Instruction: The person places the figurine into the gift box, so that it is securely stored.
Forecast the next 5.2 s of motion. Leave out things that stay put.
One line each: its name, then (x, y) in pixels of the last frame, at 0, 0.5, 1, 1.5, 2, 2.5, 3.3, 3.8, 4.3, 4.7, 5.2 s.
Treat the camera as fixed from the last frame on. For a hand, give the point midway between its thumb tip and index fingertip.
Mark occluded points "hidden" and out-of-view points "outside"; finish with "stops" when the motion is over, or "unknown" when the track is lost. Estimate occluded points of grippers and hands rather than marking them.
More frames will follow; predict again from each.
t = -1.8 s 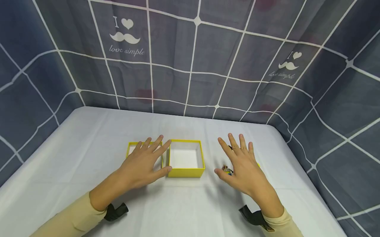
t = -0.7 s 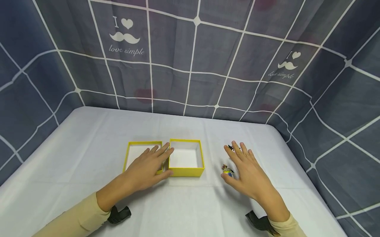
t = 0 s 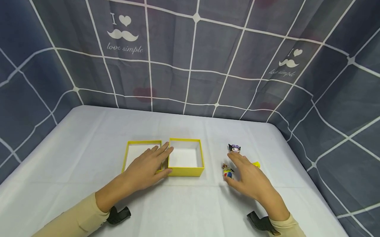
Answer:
small yellow and blue figurine: (227, 171) (227, 171) (227, 172) (227, 173) (226, 171) (223, 168) (211, 161) (201, 158) (192, 157) (188, 157) (184, 156)
right hand: (226, 167) (226, 173) (226, 174) (224, 174) (224, 173) (219, 170) (208, 162) (197, 161) (188, 160) (184, 159) (180, 159)

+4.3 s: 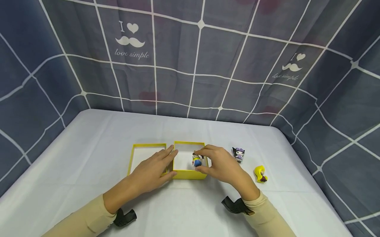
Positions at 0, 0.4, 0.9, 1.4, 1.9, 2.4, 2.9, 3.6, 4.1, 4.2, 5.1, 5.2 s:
small yellow and blue figurine: (197, 160) (193, 160) (189, 159) (184, 161) (180, 163) (179, 165) stops
right hand: (193, 163) (189, 162) (185, 162) (180, 163) (178, 167) (176, 167) (176, 168) (176, 168) (181, 166) (182, 164) (195, 163) (197, 162)

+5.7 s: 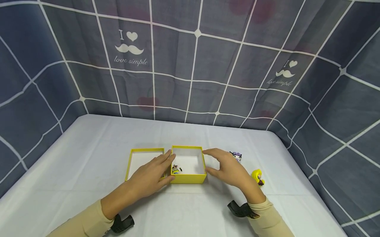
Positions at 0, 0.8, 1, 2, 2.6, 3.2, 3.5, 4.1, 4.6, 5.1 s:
right hand: (203, 162) (215, 157) (217, 156) (228, 157) (232, 159) (233, 160) (235, 160) (237, 160) unknown

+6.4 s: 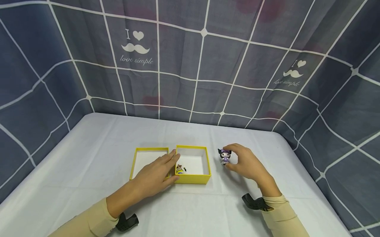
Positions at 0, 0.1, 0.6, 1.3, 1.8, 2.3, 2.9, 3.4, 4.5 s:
purple and black Kuromi figurine: (224, 156) (224, 156) (218, 153) (209, 155) (203, 158) (198, 159) (193, 160) (191, 160) (189, 161)
right hand: (224, 158) (223, 157) (217, 155) (207, 158) (201, 160) (196, 161) (191, 162) (189, 162) (187, 162)

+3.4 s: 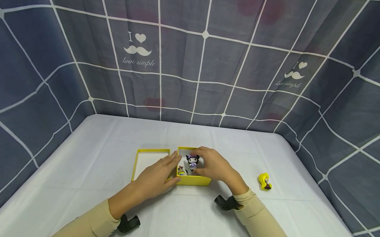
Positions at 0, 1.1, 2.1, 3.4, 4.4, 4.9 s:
right hand: (191, 164) (188, 164) (187, 166) (188, 165) (193, 165) (202, 167)

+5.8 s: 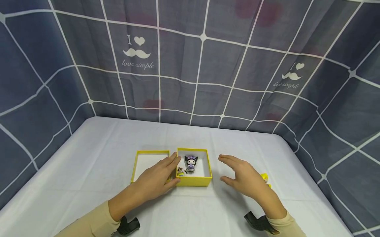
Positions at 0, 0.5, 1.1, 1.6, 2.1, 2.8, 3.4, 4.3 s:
right hand: (219, 170) (228, 171) (240, 172) (247, 173) (253, 176) (265, 182) (266, 183) (260, 182)

